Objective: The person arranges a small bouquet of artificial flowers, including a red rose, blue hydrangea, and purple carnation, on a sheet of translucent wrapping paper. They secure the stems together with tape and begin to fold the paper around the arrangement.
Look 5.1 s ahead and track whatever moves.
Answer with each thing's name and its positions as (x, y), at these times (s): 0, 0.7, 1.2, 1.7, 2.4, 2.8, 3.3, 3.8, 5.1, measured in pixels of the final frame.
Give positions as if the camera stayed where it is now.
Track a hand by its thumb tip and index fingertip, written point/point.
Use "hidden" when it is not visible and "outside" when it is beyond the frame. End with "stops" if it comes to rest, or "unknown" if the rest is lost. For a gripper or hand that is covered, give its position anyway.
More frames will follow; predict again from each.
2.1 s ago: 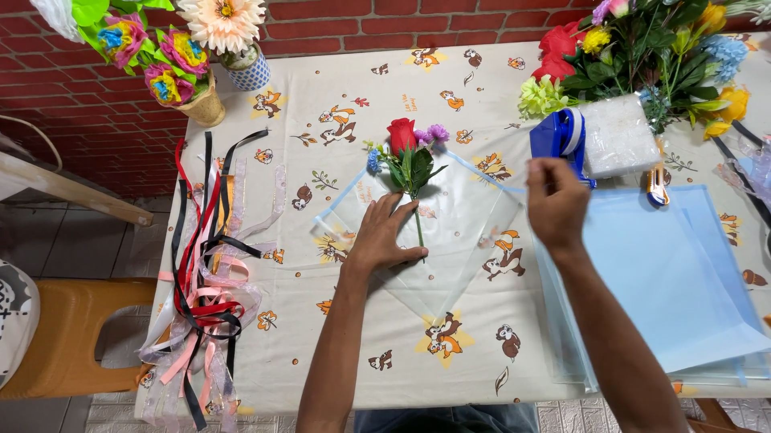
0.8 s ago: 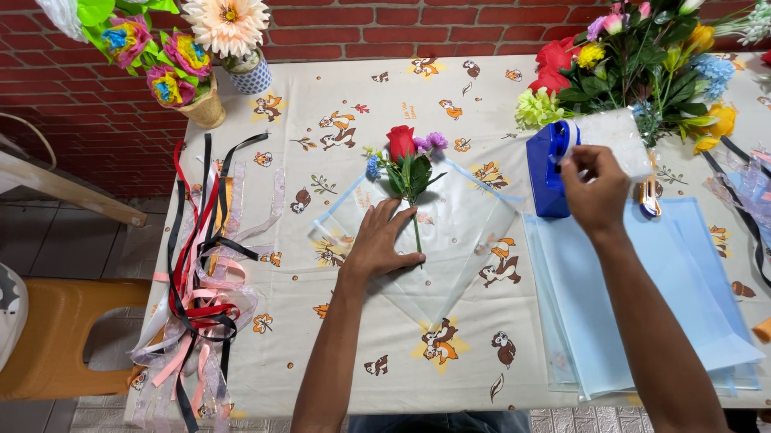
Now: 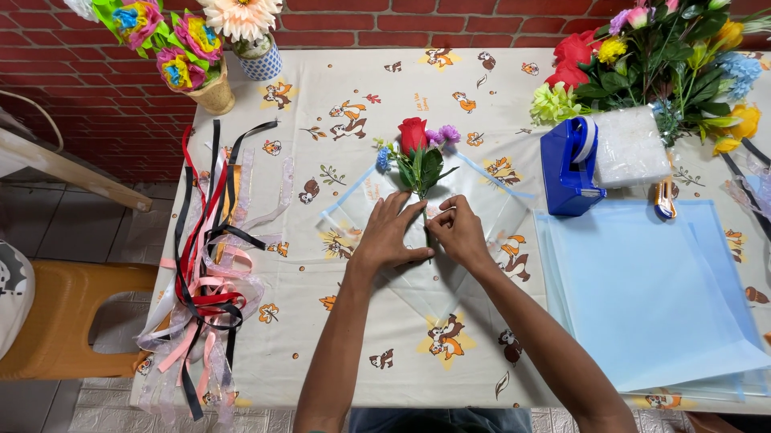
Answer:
left hand: (435, 255)/(427, 202) (432, 255)/(427, 201) (430, 254)/(426, 201) (429, 255)/(426, 201) (433, 255)/(424, 202) (434, 255)/(425, 203) (434, 255)/(425, 203) (434, 255)/(425, 203) (420, 216)/(413, 193)
right hand: (429, 225)/(442, 211) (425, 226)/(442, 211) (418, 224)/(444, 207) (413, 223)/(440, 209) (430, 223)/(448, 204) (430, 224)/(450, 206) (437, 225)/(453, 208) (440, 225)/(455, 211) (431, 222)/(453, 209)

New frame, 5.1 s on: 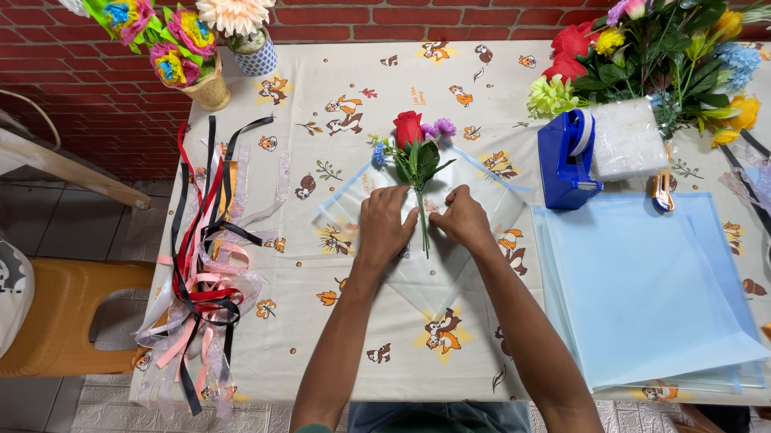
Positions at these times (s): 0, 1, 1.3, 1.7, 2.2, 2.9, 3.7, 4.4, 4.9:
left hand: (416, 210)/(409, 188) (417, 223)/(404, 188) (417, 224)/(401, 189) (416, 225)/(401, 189) (411, 230)/(406, 191) (413, 205)/(415, 198) (481, 273)/(467, 246) (471, 262)/(460, 266) (466, 277)/(456, 277)
right hand: (428, 216)/(450, 203) (428, 221)/(446, 206) (427, 220)/(446, 206) (422, 222)/(445, 207) (432, 227)/(446, 207) (482, 191)/(479, 186) (515, 212)/(534, 187) (510, 196)/(507, 188) (489, 202)/(492, 191)

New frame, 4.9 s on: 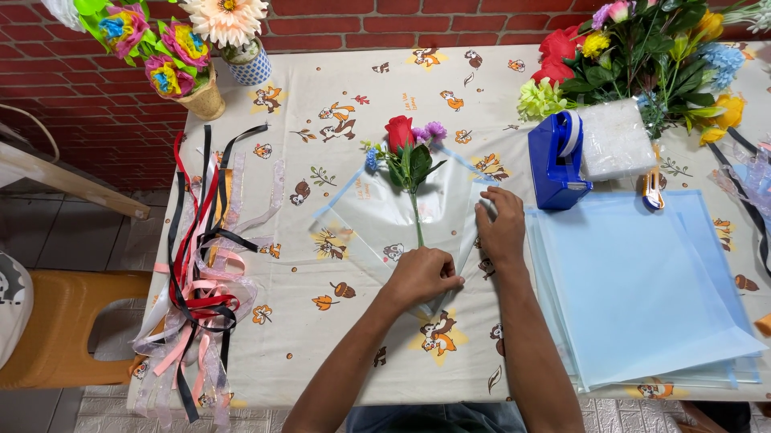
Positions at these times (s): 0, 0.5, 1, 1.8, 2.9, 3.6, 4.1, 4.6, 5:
translucent wrapping sheet with blue edges: (412, 227) (411, 227) (410, 226) (404, 205) stops
small red rose bouquet: (407, 162) (407, 162) (407, 160) (405, 142) stops
left hand: (458, 280)/(448, 279) (454, 289)/(462, 259) (450, 310)/(467, 261) (424, 302)/(454, 240) (430, 288)/(457, 246) (429, 303)/(461, 239) (428, 311)/(458, 237) (430, 312)/(460, 238) (451, 291)/(460, 239)
right hand: (480, 205)/(482, 195) (478, 202)/(479, 193) (473, 200)/(479, 188) (467, 198)/(475, 181) (457, 206)/(469, 185) (450, 200)/(477, 171) stops

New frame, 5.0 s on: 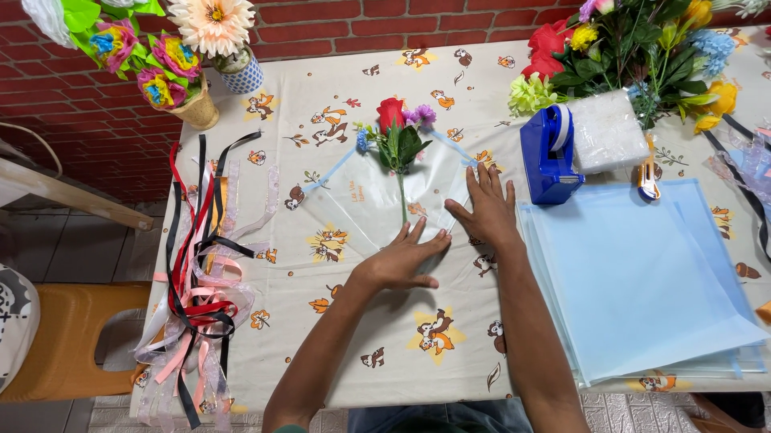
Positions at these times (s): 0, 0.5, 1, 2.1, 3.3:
left hand: (443, 291)/(452, 238) (441, 248)/(444, 244) (434, 247)/(458, 220) (434, 246)/(460, 216) (429, 237)/(459, 213)
right hand: (445, 199)/(469, 170) (444, 199)/(468, 171) (450, 195)/(468, 171) (480, 158)/(481, 157) (595, 107)/(596, 110)

